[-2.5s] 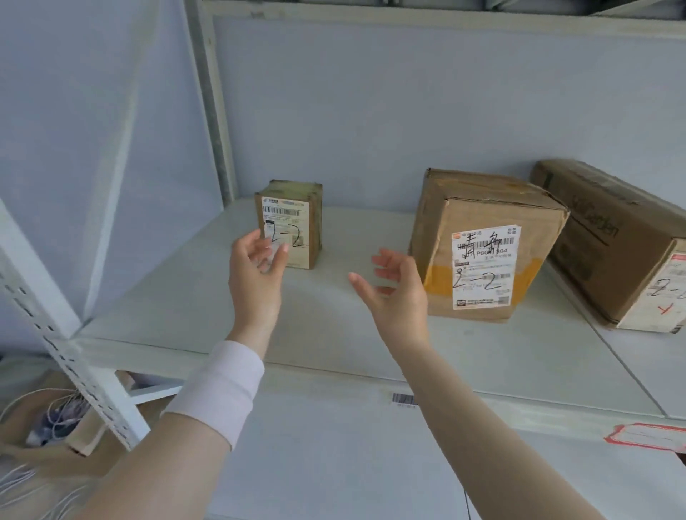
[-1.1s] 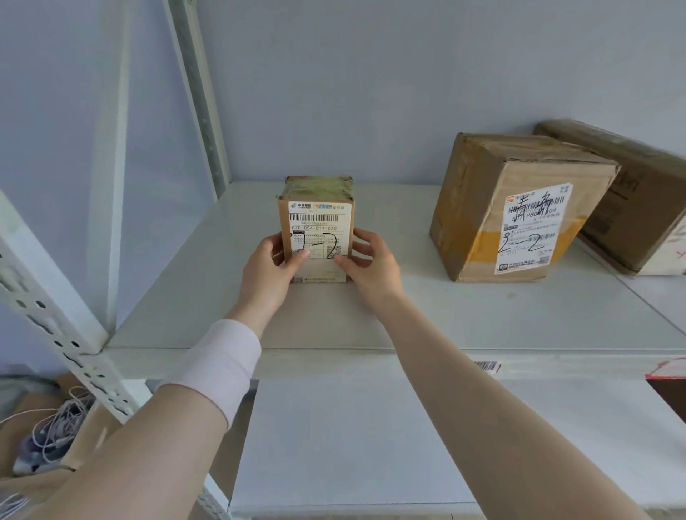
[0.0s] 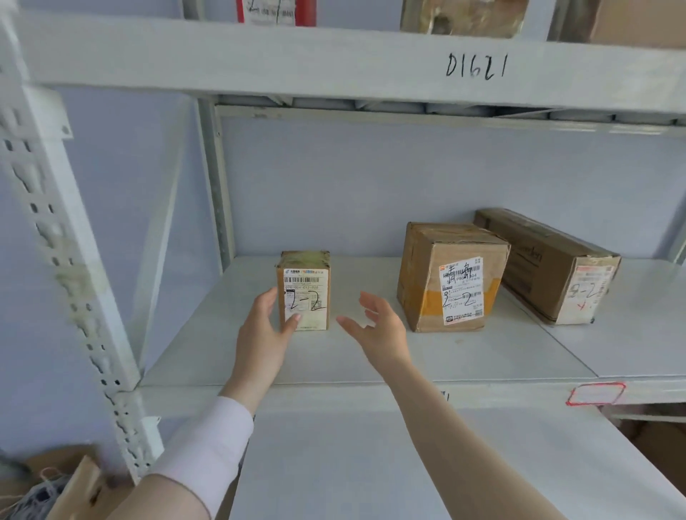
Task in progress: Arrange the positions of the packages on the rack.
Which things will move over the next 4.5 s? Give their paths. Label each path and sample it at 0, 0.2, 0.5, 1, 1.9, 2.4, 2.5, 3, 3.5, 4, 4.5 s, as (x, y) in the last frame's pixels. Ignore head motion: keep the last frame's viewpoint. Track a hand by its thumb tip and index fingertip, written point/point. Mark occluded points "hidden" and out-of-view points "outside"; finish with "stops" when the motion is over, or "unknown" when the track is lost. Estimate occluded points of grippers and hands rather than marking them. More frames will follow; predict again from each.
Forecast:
small red box: (277, 11) (277, 11) (277, 11) (277, 11) (277, 11) (269, 6) (271, 10) (275, 12) (278, 13) (279, 14) outside
left hand: (297, 314)/(276, 286) (304, 307)/(281, 272) (304, 244)/(278, 193) (240, 35)/outside outside outside outside (257, 7)/(255, 8) (256, 13)/(252, 19) (260, 17)/(251, 16) outside
right hand: (337, 315)/(360, 292) (342, 313)/(360, 283) (350, 254)/(368, 212) (307, 42)/(345, 0) outside outside outside (288, 20)/(309, 26) (298, 25)/(313, 33) (294, 31)/(314, 33) outside

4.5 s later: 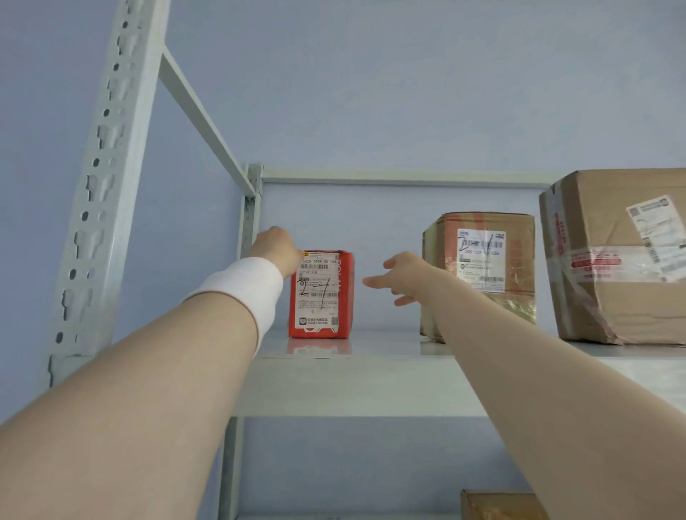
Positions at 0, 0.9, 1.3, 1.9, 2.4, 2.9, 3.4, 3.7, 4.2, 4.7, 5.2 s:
medium cardboard box with yellowish tape and red print: (481, 273) (481, 273) (480, 277) (458, 281) (456, 282) (463, 267) stops
large cardboard box with red-and-white tape: (620, 257) (620, 257) (620, 257) (620, 257) (620, 257) (620, 257) (620, 257) (620, 257) (592, 258) (570, 263) (565, 262)
left hand: (297, 251)/(286, 261) (488, 283)/(458, 279) (467, 301)/(447, 288) (441, 305)/(426, 289) (444, 305)/(425, 288) (495, 214)/(456, 215) (654, 254)/(581, 245) (634, 279)/(573, 267) (610, 292)/(572, 277) (583, 297)/(549, 280) (578, 297)/(550, 282)
right hand: (363, 277)/(386, 266) (558, 297)/(567, 283) (513, 305)/(512, 297) (487, 309)/(485, 306) (484, 309)/(481, 302) (560, 279)/(559, 276) outside outside outside (676, 324)/(672, 320) (667, 323)/(666, 321)

